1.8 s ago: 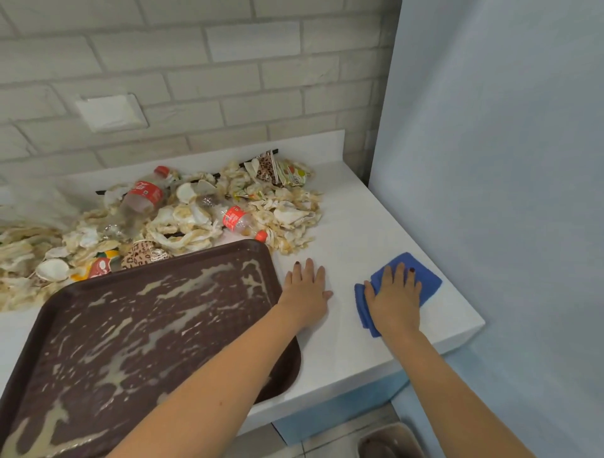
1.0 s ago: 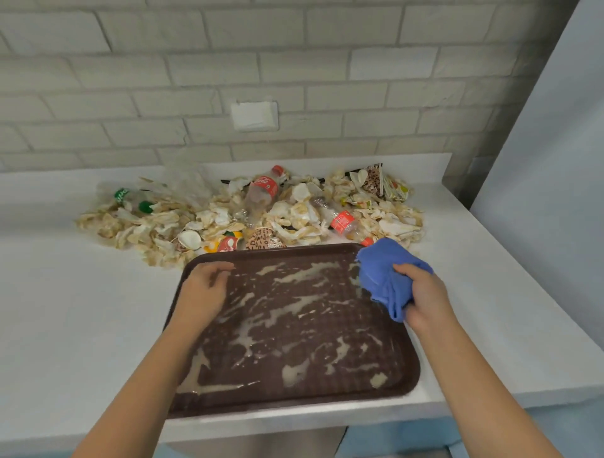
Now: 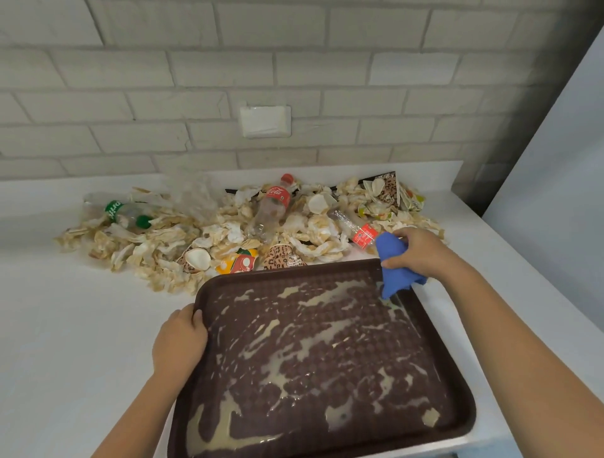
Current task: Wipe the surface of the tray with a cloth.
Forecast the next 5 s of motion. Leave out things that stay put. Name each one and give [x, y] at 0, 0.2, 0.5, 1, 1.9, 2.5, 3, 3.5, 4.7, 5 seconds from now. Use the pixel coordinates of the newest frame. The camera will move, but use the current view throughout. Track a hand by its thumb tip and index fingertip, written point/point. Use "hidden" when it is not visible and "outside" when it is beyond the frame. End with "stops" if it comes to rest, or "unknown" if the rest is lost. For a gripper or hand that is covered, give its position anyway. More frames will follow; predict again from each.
blue cloth: [398, 266] [383, 279] [378, 281] [360, 270] [367, 272] [329, 280] [255, 295] [330, 290] [226, 313] [223, 311]
brown plastic tray: [316, 357] [317, 355] [316, 355] [305, 348] [307, 357] [310, 354] [313, 353] [315, 353] [316, 367] [316, 368]
left hand: [196, 307]/[198, 314] [195, 298]/[194, 306] [193, 297]/[195, 298] [188, 301]/[191, 308] [194, 296]/[198, 301] [192, 299]/[195, 306] [191, 301]/[195, 308] [192, 301]/[195, 311] [193, 301]/[194, 316] [188, 325]/[190, 328]
right hand: [382, 262]/[389, 241] [367, 279]/[379, 260] [381, 288]/[383, 287] [354, 279]/[364, 261] [368, 276]/[367, 260] [317, 291]/[321, 263] [254, 305]/[244, 282] [332, 293]/[329, 269] [234, 314]/[217, 293] [224, 312]/[212, 286]

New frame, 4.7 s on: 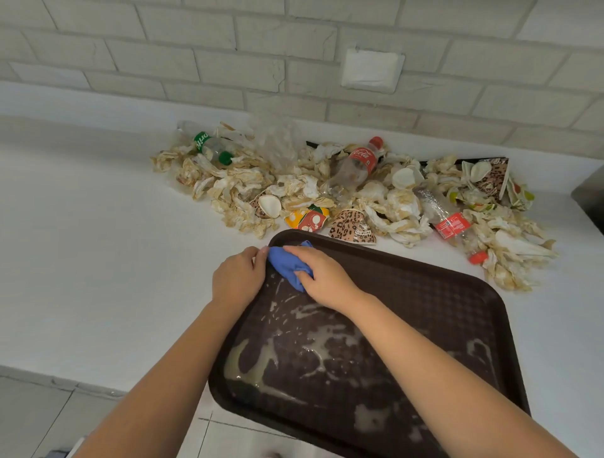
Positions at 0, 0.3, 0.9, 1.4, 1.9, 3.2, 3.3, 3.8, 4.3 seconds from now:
blue cloth: [292, 265] [288, 263] [282, 292] [298, 248] [295, 303] [431, 308] [427, 303] [393, 299] [463, 307]
brown plastic tray: [373, 345] [373, 345] [373, 326] [372, 327] [376, 326] [370, 325] [372, 326] [370, 325] [368, 324]
left hand: [262, 246]/[258, 260] [254, 266]/[254, 269] [249, 268]/[251, 270] [248, 267]/[251, 276] [251, 268]/[250, 275] [255, 267]/[248, 277] [257, 266]/[249, 279] [258, 267]/[247, 284] [257, 267]/[247, 286]
right hand: [297, 268]/[285, 244] [288, 263]/[281, 236] [287, 299]/[270, 282] [292, 257]/[289, 235] [300, 311]/[276, 304] [433, 309]/[426, 285] [427, 304]/[424, 280] [392, 297]/[386, 280] [465, 299]/[473, 280]

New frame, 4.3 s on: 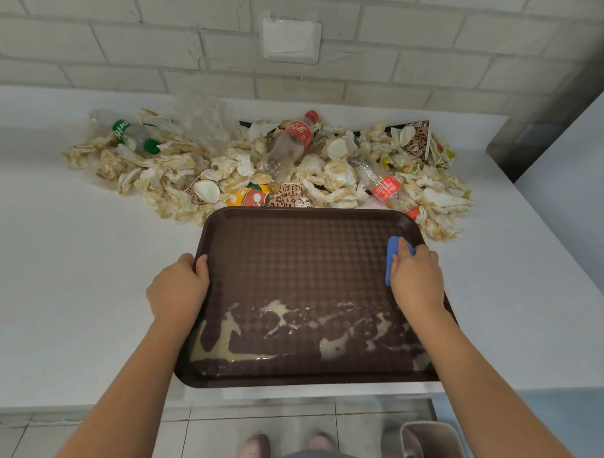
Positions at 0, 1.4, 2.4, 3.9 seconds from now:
blue cloth: [399, 261] [287, 296] [340, 315] [357, 339]
right hand: [399, 252]/[406, 235] [286, 309]/[283, 289] [344, 299]/[347, 272] [350, 387]/[356, 333]

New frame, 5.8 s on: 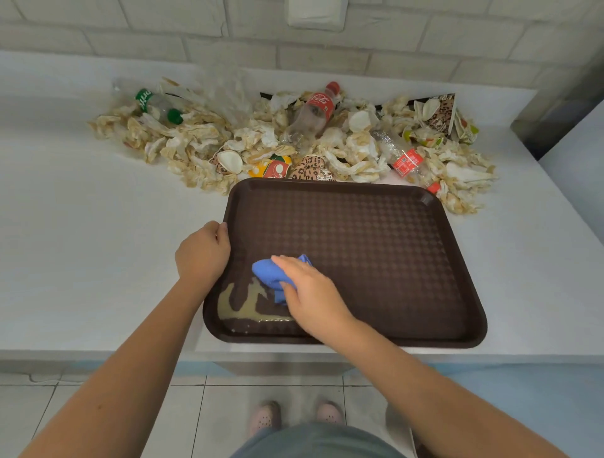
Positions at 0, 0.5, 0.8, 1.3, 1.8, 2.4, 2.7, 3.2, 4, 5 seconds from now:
blue cloth: [279, 276] [278, 227] [239, 267] [231, 296] [256, 306] [343, 246] [316, 238] [285, 305] [294, 274] [369, 200]
right hand: [283, 278]/[273, 252] [278, 235]/[269, 214] [244, 283]/[225, 266] [247, 309]/[221, 304] [277, 314]/[250, 324] [347, 242]/[331, 216] [317, 240]/[308, 223] [293, 321]/[275, 317] [289, 298]/[281, 277] [357, 205]/[362, 187]

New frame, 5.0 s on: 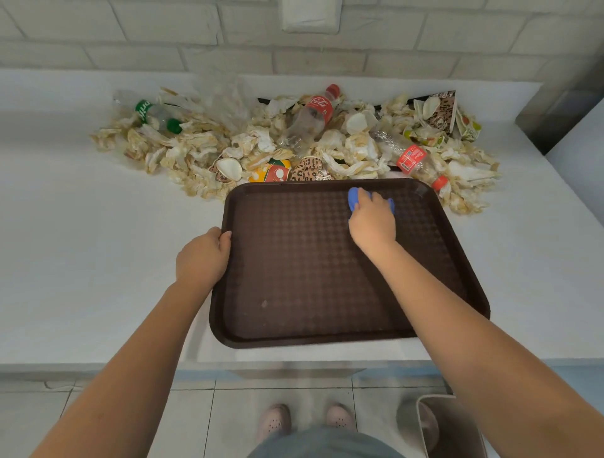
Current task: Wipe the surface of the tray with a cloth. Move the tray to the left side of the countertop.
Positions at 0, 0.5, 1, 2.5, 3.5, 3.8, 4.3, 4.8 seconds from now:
blue cloth: [370, 203] [252, 236] [344, 266] [356, 312] [602, 281] [573, 288] [593, 293] [593, 293]
brown plastic tray: [342, 257] [344, 263] [342, 263] [340, 263] [330, 267] [330, 267] [330, 267] [345, 265]
left hand: [225, 229]/[218, 245] [223, 227]/[218, 242] [223, 227]/[217, 235] [221, 230]/[216, 245] [533, 271]/[520, 257] [542, 282]/[528, 252] [525, 258]/[511, 249] [241, 263]/[214, 255]
right hand: [357, 208]/[363, 190] [249, 249]/[236, 224] [356, 278]/[339, 259] [382, 332]/[339, 321] outside [579, 300]/[586, 276] [539, 270]/[534, 254] [461, 269]/[462, 260]

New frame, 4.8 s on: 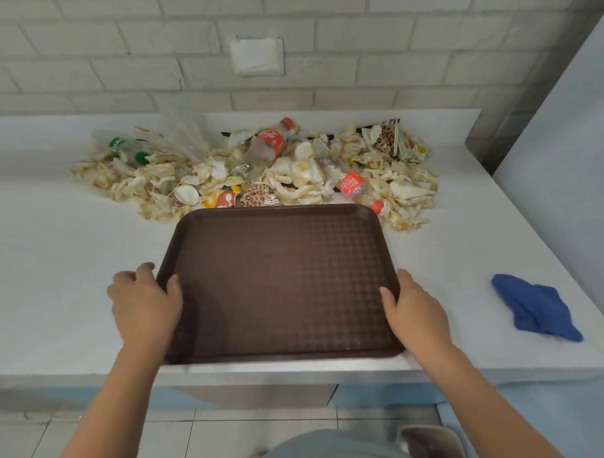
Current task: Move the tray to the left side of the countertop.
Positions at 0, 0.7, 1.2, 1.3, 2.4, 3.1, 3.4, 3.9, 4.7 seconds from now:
brown plastic tray: [280, 280] [209, 241] [103, 221] [75, 220] outside outside outside outside outside
left hand: [172, 278]/[148, 272] [75, 251]/[79, 248] outside outside outside outside outside outside outside
right hand: [384, 281]/[392, 274] [344, 250]/[351, 245] [223, 204]/[232, 204] [195, 203]/[206, 201] [38, 194]/[50, 196] [25, 188]/[42, 192] [39, 188]/[54, 191] [52, 189]/[69, 189] [42, 176]/[67, 165]

